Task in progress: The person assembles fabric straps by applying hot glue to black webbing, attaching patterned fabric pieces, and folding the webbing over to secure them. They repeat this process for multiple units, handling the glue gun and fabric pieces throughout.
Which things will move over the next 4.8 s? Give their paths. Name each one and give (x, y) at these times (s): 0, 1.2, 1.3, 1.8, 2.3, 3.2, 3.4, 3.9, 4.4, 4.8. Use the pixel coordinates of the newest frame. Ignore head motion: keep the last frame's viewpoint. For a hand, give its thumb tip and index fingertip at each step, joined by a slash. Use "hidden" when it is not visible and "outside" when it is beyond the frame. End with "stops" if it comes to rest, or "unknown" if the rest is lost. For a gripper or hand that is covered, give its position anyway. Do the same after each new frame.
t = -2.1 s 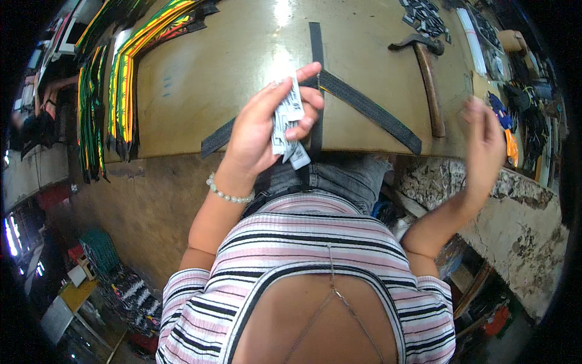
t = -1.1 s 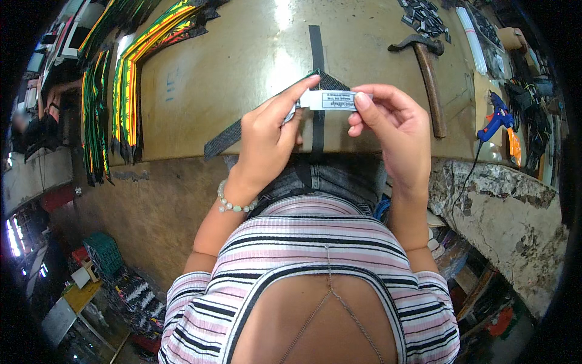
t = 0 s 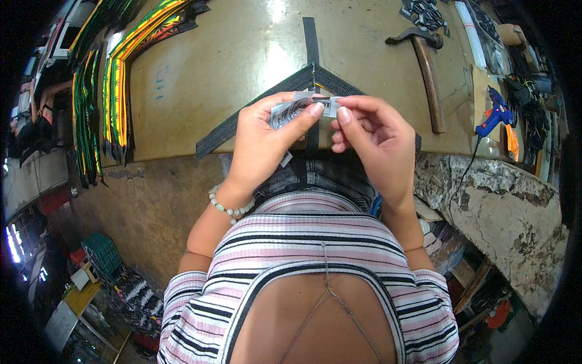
bunch of white printed labels: (287, 113) (283, 113) (286, 98) (287, 84) (294, 99) (304, 99) (313, 97) (304, 103) (297, 101) (288, 107)
single white printed label: (323, 106) (318, 105) (315, 90) (309, 78) (312, 89) hidden hidden hidden hidden (304, 91)
V-shaped strap with black webbing: (314, 76) (314, 76) (314, 76) (315, 71) (322, 88) (330, 84) (332, 83) (324, 88) stops
left hand: (318, 110)/(318, 103) (305, 112)/(298, 104) (303, 98)/(295, 93) (304, 81)/(292, 73) (306, 96)/(300, 90) (315, 97)/(306, 86) (318, 98)/(312, 78) (314, 95)/(314, 76) (304, 99)/(303, 85) (298, 103)/(296, 86)
right hand: (341, 114)/(334, 99) (327, 102)/(325, 100) (323, 86)/(323, 87) (315, 79)/(325, 79) (323, 160)/(317, 139) (320, 71)/(319, 64) (324, 68)/(324, 64) (363, 90)/(342, 69) (334, 120)/(318, 92) (423, 65)/(437, 60)

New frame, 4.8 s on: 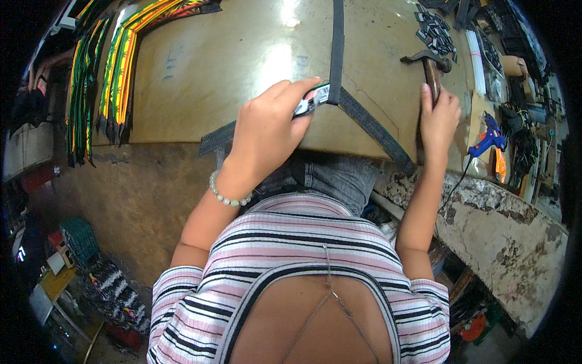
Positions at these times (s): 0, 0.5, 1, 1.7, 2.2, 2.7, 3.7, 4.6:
bunch of white printed labels: (304, 106) (298, 109) (305, 113) (306, 143) (298, 135) (301, 132) (284, 85) (294, 126)
V-shaped strap with black webbing: (335, 95) (337, 93) (339, 103) hidden outside stops
wooden-handled hammer: (434, 86) (380, 104) (420, 95) (431, 67) stops
black webbing strip: hidden hidden hidden hidden hidden outside (312, 38) (333, 45)
black webbing strip: hidden hidden hidden hidden hidden hidden (363, 8) outside
left hand: (314, 104)/(314, 88) (303, 110)/(304, 94) (316, 116)/(305, 98) (317, 137)/(316, 129) (312, 124)/(299, 134) (311, 120)/(297, 131) (315, 86)/(312, 94) (315, 124)/(300, 127)
right hand: (430, 85)/(443, 83) (377, 125)/(381, 114) (418, 105)/(426, 102) unknown

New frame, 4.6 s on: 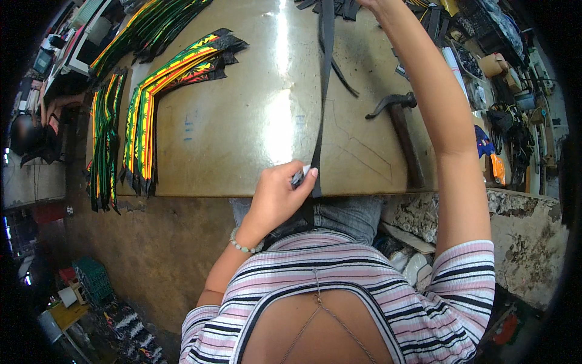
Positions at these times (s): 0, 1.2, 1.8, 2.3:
bunch of white printed labels: (299, 177) (306, 184) (302, 198) (297, 200)
black webbing strip: (324, 100) (308, 107) (308, 97) (307, 100)
left hand: (317, 173)/(305, 177) (314, 183)/(310, 173) (307, 199)/(310, 178) (310, 198)/(309, 186)
right hand: outside (305, 41)/(315, 44) (309, 71)/(310, 66) (315, 45)/(318, 40)

